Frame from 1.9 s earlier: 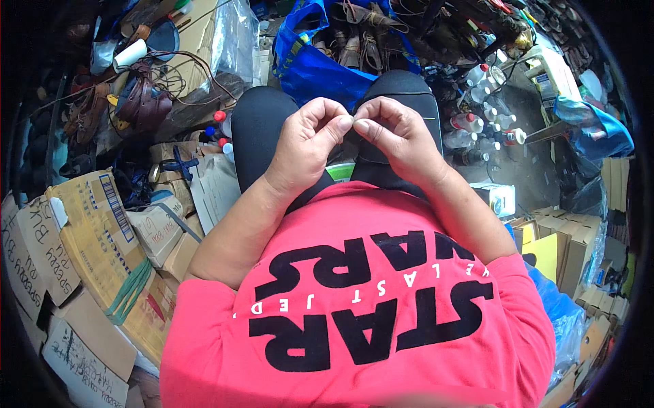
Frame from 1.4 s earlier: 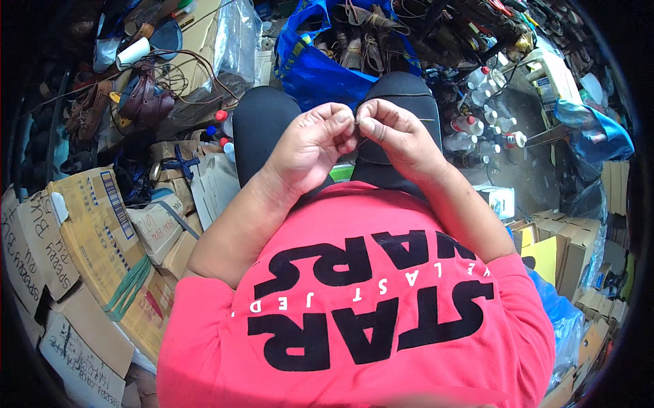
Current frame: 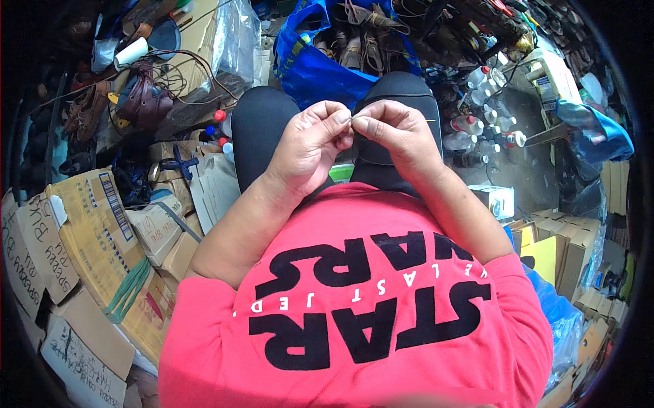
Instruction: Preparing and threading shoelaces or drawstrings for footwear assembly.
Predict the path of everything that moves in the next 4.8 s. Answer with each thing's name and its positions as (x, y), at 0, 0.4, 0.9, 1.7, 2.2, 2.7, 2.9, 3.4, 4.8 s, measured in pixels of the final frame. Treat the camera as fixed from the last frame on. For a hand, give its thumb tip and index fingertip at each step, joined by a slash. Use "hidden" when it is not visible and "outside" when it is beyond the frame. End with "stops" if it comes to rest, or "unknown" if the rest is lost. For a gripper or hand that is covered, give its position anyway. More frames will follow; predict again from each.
left hand: (340, 111)/(346, 117) (337, 110)/(346, 104) (363, 136)/(368, 129) (355, 126)/(360, 117) stops
right hand: (361, 121)/(355, 121) (366, 112)/(360, 114) (358, 123)/(360, 116) (366, 119)/(368, 117) stops

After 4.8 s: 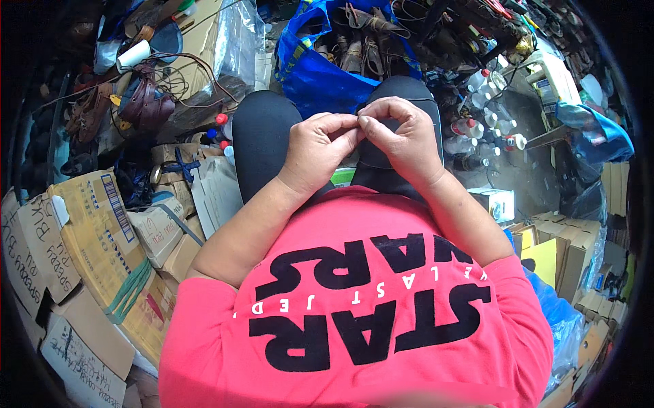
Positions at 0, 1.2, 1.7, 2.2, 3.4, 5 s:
left hand: (358, 132)/(361, 122) (348, 123)/(347, 123) (351, 115)/(353, 107) (350, 112)/(349, 113) (360, 121)/(365, 118) (359, 129)/(364, 119)

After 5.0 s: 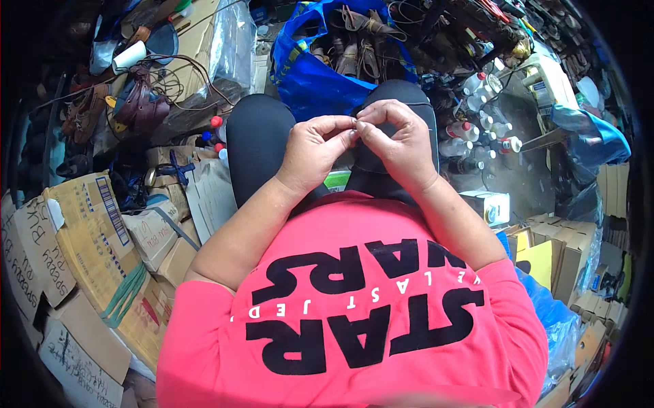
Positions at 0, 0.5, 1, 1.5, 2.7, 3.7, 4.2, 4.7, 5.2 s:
left hand: (354, 133)/(359, 124) (353, 134)/(357, 124) (353, 133)/(355, 123) (352, 134)/(355, 123) (345, 128)/(347, 125) (343, 119)/(349, 113) (356, 135)/(359, 126) stops

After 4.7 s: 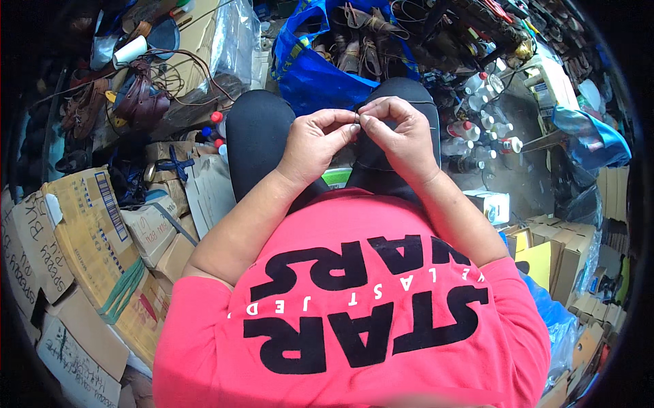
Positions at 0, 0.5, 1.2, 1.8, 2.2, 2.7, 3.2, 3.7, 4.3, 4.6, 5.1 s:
thin dark thread: (360, 117) (359, 118) (358, 116) (367, 20) (360, 17) (358, 19) (356, 21) (358, 21) (359, 23) (360, 25) (362, 43)
left hand: (355, 128)/(359, 118) (354, 129)/(359, 120) (355, 126)/(358, 117) (362, 37)/(367, 25) (359, 34)/(364, 21) (354, 36)/(360, 21) (355, 38)/(359, 22) (357, 40)/(360, 24) (356, 41)/(363, 28) (357, 42)/(361, 28) (345, 50)/(347, 35)
right hand: (366, 118)/(368, 121) (365, 120)/(369, 121) (365, 119)/(369, 118) (376, 18)/(377, 20) (369, 19)/(375, 21) (365, 22)/(371, 23) unknown

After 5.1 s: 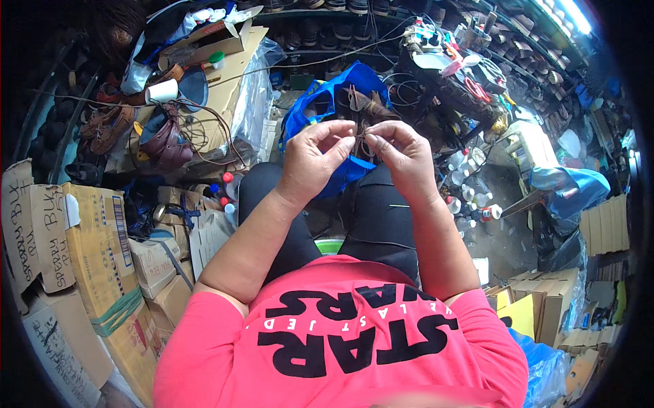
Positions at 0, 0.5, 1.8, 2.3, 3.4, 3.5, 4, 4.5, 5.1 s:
thin dark thread: (363, 138) (364, 151) (337, 191) (334, 189) (362, 150) stops
red-handled scissors: (471, 86) (471, 86) (468, 85) (468, 81) (430, 170) (420, 175) (395, 177) (390, 175) (390, 174)
left hand: (349, 142)/(352, 129) (356, 154)/(362, 144) (333, 185)/(338, 181) (330, 184)/(333, 183) (352, 148)/(347, 138) (352, 147)/(347, 136) (349, 142)/(342, 133) (351, 145)/(344, 137) (354, 146)/(345, 139)
right hand: (372, 138)/(370, 136) (369, 153)/(369, 152) (477, 88)/(484, 90) (474, 89)/(484, 94) (426, 215)/(426, 188) (415, 222)/(415, 195) (398, 218)/(385, 200) (390, 215)/(384, 200) (399, 211)/(383, 201)

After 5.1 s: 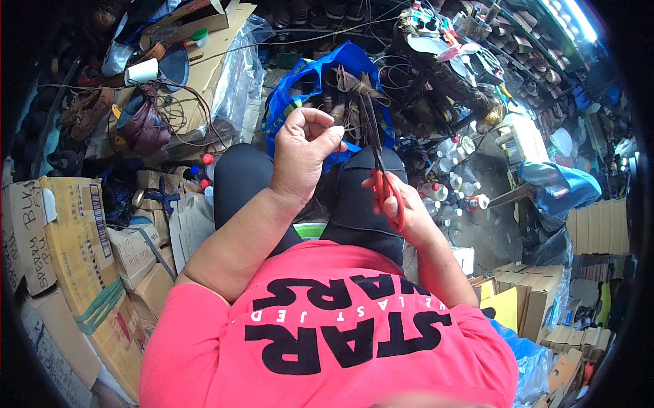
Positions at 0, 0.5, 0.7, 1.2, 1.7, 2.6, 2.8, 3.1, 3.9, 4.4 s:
thin dark thread: (349, 129) (350, 128) (351, 129) (351, 128) (348, 128) (339, 141) (339, 142) (344, 145) (347, 131) (360, 147)
red-handled scissors: (378, 161) (378, 161) (379, 161) (381, 163) (394, 160) (478, 83) (473, 70) (463, 65) (469, 74) (469, 74)
left hand: (340, 128)/(330, 120) (341, 131)/(333, 121) (341, 131)/(333, 121) (341, 130)/(333, 120) (340, 130)/(330, 122) (327, 140)/(323, 129) (327, 140)/(323, 129) (332, 143)/(328, 134) (329, 134)/(325, 128) (313, 138)/(319, 138)
right hand: (386, 200)/(369, 187) (376, 199)/(370, 189) (378, 198)/(371, 189) (381, 197)/(375, 194) (407, 198)/(382, 189) (479, 93)/(484, 106) (468, 76)/(477, 90) (456, 70)/(471, 79) (360, 132)/(353, 124) (368, 148)/(362, 144)

